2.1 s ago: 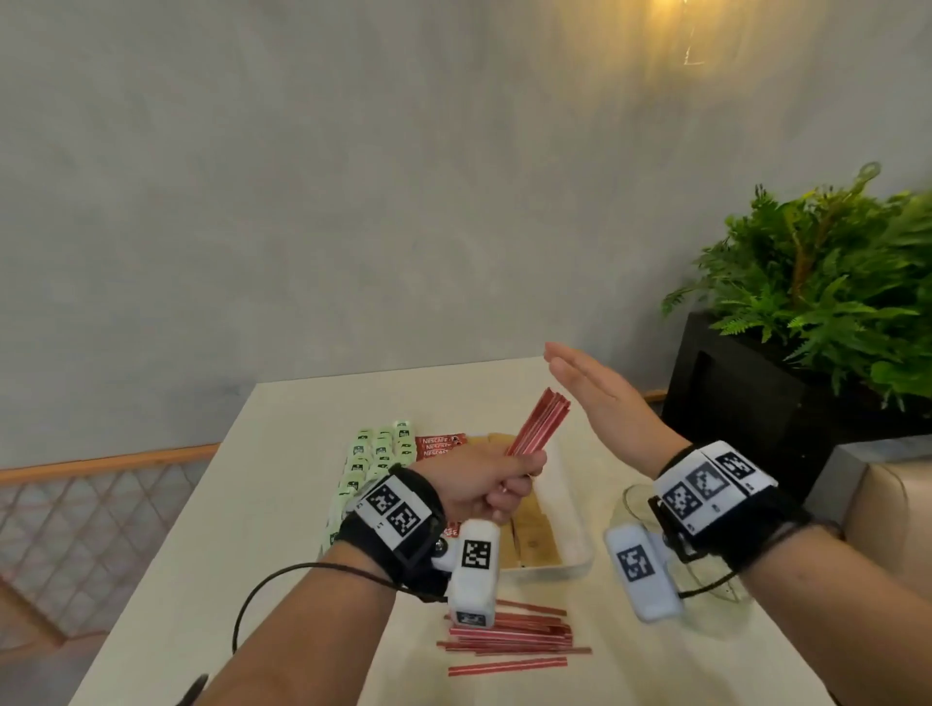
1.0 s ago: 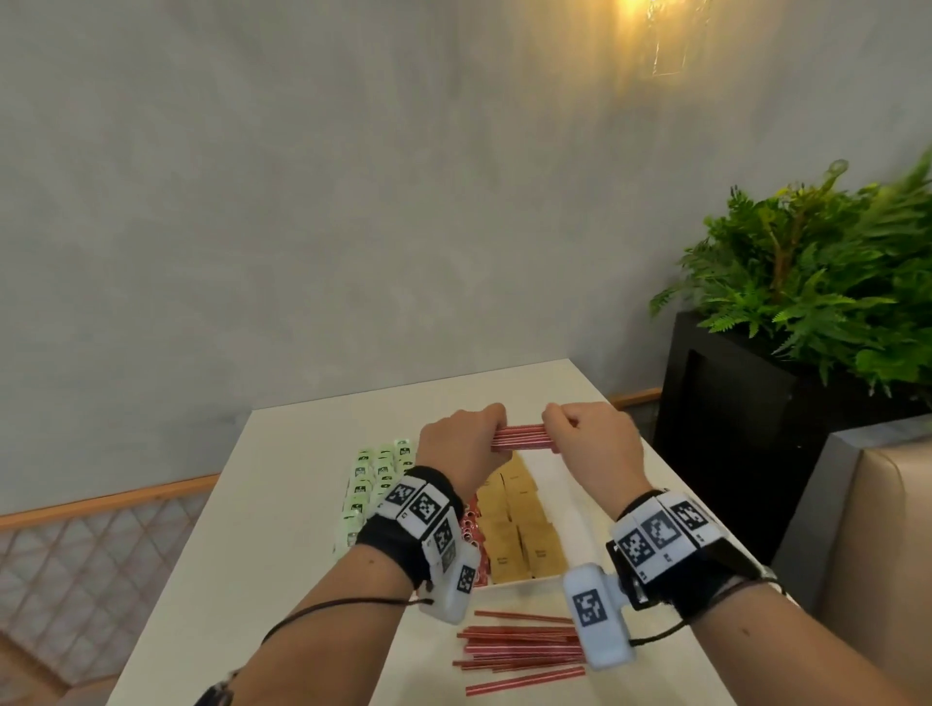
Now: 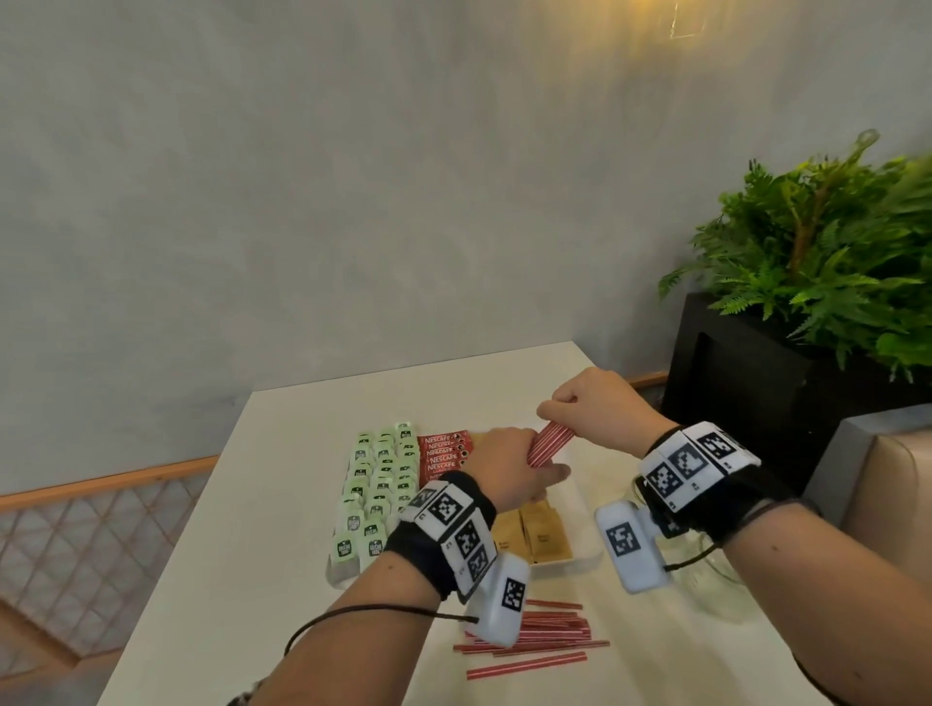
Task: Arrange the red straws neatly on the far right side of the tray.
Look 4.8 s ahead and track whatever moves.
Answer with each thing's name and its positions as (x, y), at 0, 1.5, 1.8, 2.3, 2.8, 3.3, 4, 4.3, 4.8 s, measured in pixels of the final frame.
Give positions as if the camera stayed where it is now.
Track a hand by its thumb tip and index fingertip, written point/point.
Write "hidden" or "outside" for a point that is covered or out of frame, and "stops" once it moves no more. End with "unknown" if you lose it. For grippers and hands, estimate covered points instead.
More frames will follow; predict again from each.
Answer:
bundle of red straws: (548, 445) (506, 446) (506, 446) (530, 456) (540, 399) (552, 423) (555, 459) (547, 463) (545, 463)
left hand: (572, 466)/(546, 469) (533, 416)/(532, 432) (534, 418)/(531, 434) (569, 459)/(553, 466) (566, 402)/(563, 407) (564, 421)/(544, 423) (563, 485)/(538, 443) (553, 495)/(531, 443) (548, 489)/(531, 441)
right hand: (540, 406)/(580, 428) (505, 517)/(512, 368) (498, 522)/(508, 375) (536, 405)/(531, 450) (526, 366)/(540, 385) (540, 400)/(555, 411) (564, 439)/(568, 450) (562, 453)/(546, 433) (554, 505)/(547, 442)

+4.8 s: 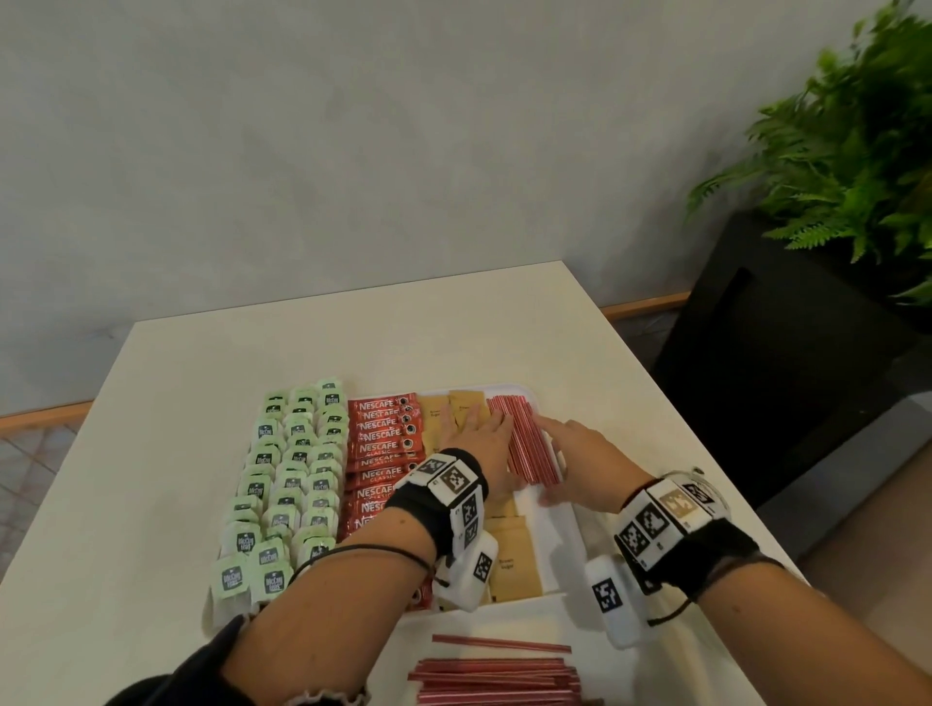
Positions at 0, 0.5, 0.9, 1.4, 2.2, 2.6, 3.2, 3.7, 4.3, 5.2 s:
bundle of red straws: (495, 678) (495, 678) (495, 678) (509, 677) (518, 645) (512, 654) (559, 580) (516, 587) (490, 552) (556, 568)
left hand: (530, 477)/(509, 408) (540, 482)/(514, 400) (544, 483)/(513, 415) (526, 673)/(523, 595) outside/(480, 673) outside/(486, 680) (563, 661)/(541, 659) (552, 591)/(561, 626) (531, 548)/(533, 598) (613, 629)/(577, 668)
right hand: (536, 501)/(530, 413) (546, 489)/(547, 435) (548, 492)/(560, 426) (536, 696)/(526, 612) outside/(527, 681) outside/(523, 691) (549, 699)/(547, 616) (540, 691)/(547, 507) outside/(503, 541) (544, 505)/(558, 556)

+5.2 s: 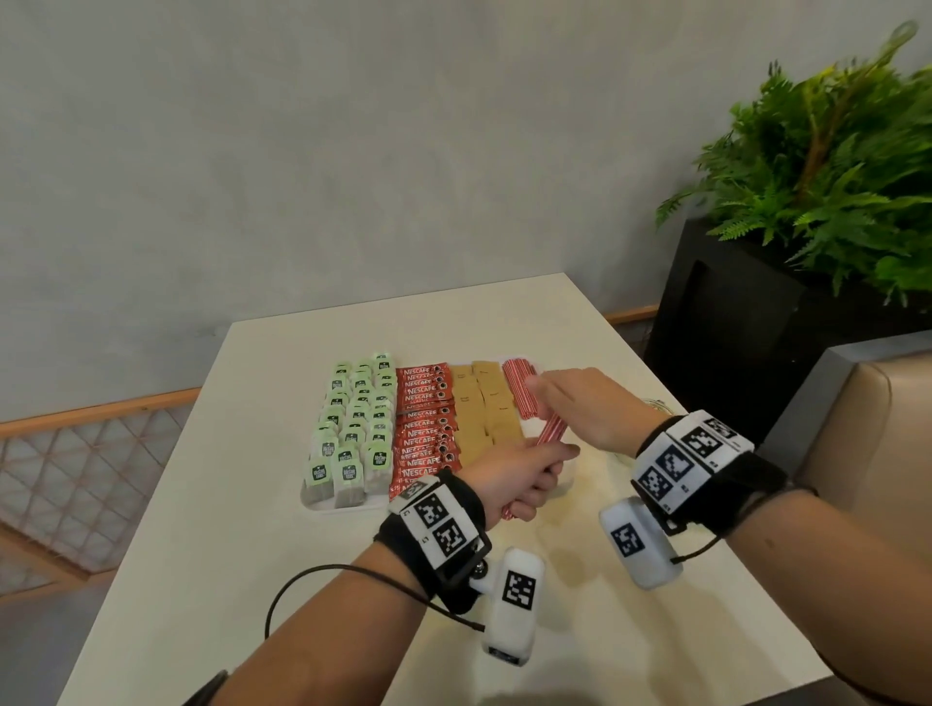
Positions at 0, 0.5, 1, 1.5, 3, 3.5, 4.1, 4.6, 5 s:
bundle of red straws: (545, 441) (533, 427) (536, 423) (553, 428) (539, 385) (553, 442) (548, 449) stops
left hand: (575, 450)/(550, 464) (538, 436)/(528, 450) (500, 391)/(532, 410) (564, 451)/(542, 466) (555, 393)/(553, 424) (560, 447)/(524, 385) (550, 463)/(521, 402) (558, 472)/(533, 408) (562, 475)/(531, 409)
right hand: (530, 374)/(541, 415) (550, 395)/(580, 429) (566, 380)/(586, 423) (555, 360)/(561, 404) (522, 358)/(522, 376) (534, 404)/(538, 421) (548, 437)/(534, 399) (546, 438)/(540, 406) (554, 443)/(545, 410)

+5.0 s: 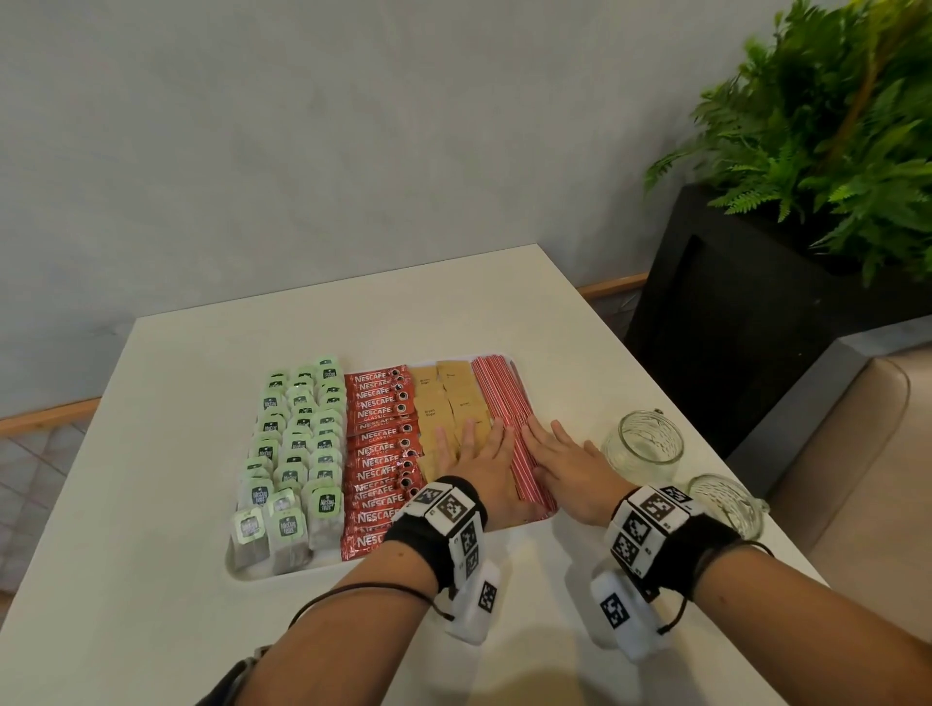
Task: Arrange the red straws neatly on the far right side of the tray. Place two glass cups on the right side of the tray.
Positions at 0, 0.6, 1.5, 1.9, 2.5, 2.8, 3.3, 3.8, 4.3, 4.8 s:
bundle of red straws: (529, 469) (497, 420) stops
clear glass cup: (722, 508) (722, 508) (722, 508) (722, 508) (707, 514) (675, 536) (572, 487) (459, 403) (451, 388) (492, 368)
clear glass cup: (644, 447) (644, 447) (644, 447) (644, 447) (644, 447) (644, 447) (638, 449) (550, 368) (520, 332) (523, 330)
left hand: (548, 507)/(508, 423) (492, 519)/(418, 439) (355, 539)/(262, 449) (353, 522)/(266, 442) (602, 543)/(574, 477) (711, 609)/(635, 476) (612, 521)/(576, 449) (498, 419)/(455, 369) (483, 405)/(437, 356) (531, 368)/(467, 346)
right hand: (537, 466)/(525, 424) (471, 529)/(487, 420) (433, 514)/(493, 371) (429, 496)/(496, 365) (685, 520)/(718, 449) (676, 509)/(712, 466) (633, 474)/(643, 394) (536, 383)/(562, 327) (504, 349)/(544, 299) (515, 342)/(503, 367)

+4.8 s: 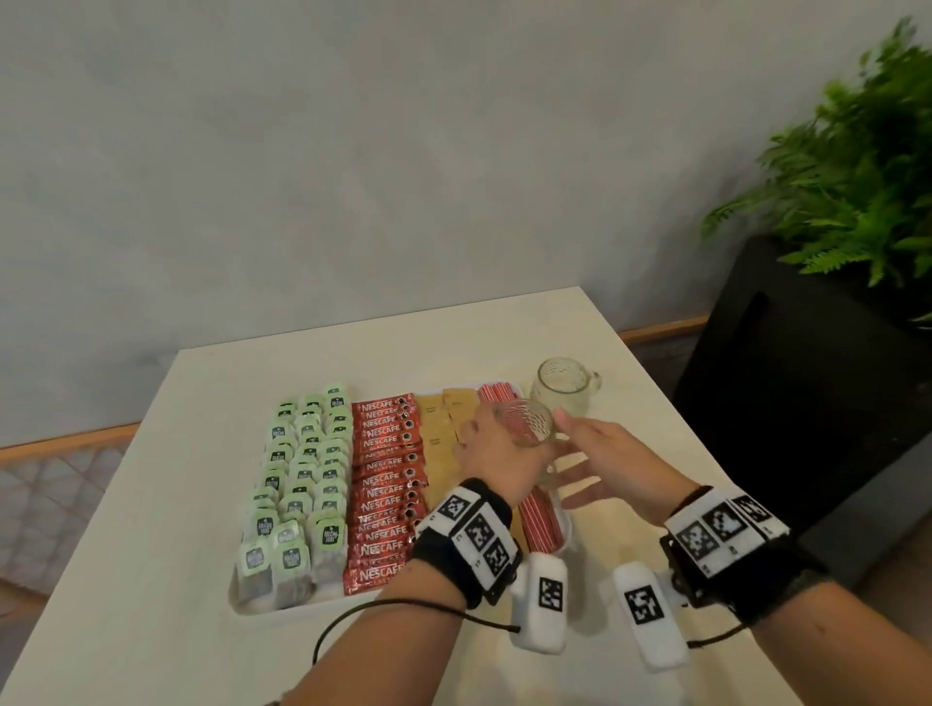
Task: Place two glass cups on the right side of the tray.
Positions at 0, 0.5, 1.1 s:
clear glass cup: (526, 431) (600, 460) (599, 462)
left hand: (569, 440)/(499, 405) (626, 490)/(595, 453) (621, 490)/(561, 454)
right hand: (552, 412)/(537, 436) (620, 435)/(601, 440) (612, 437)/(596, 436)

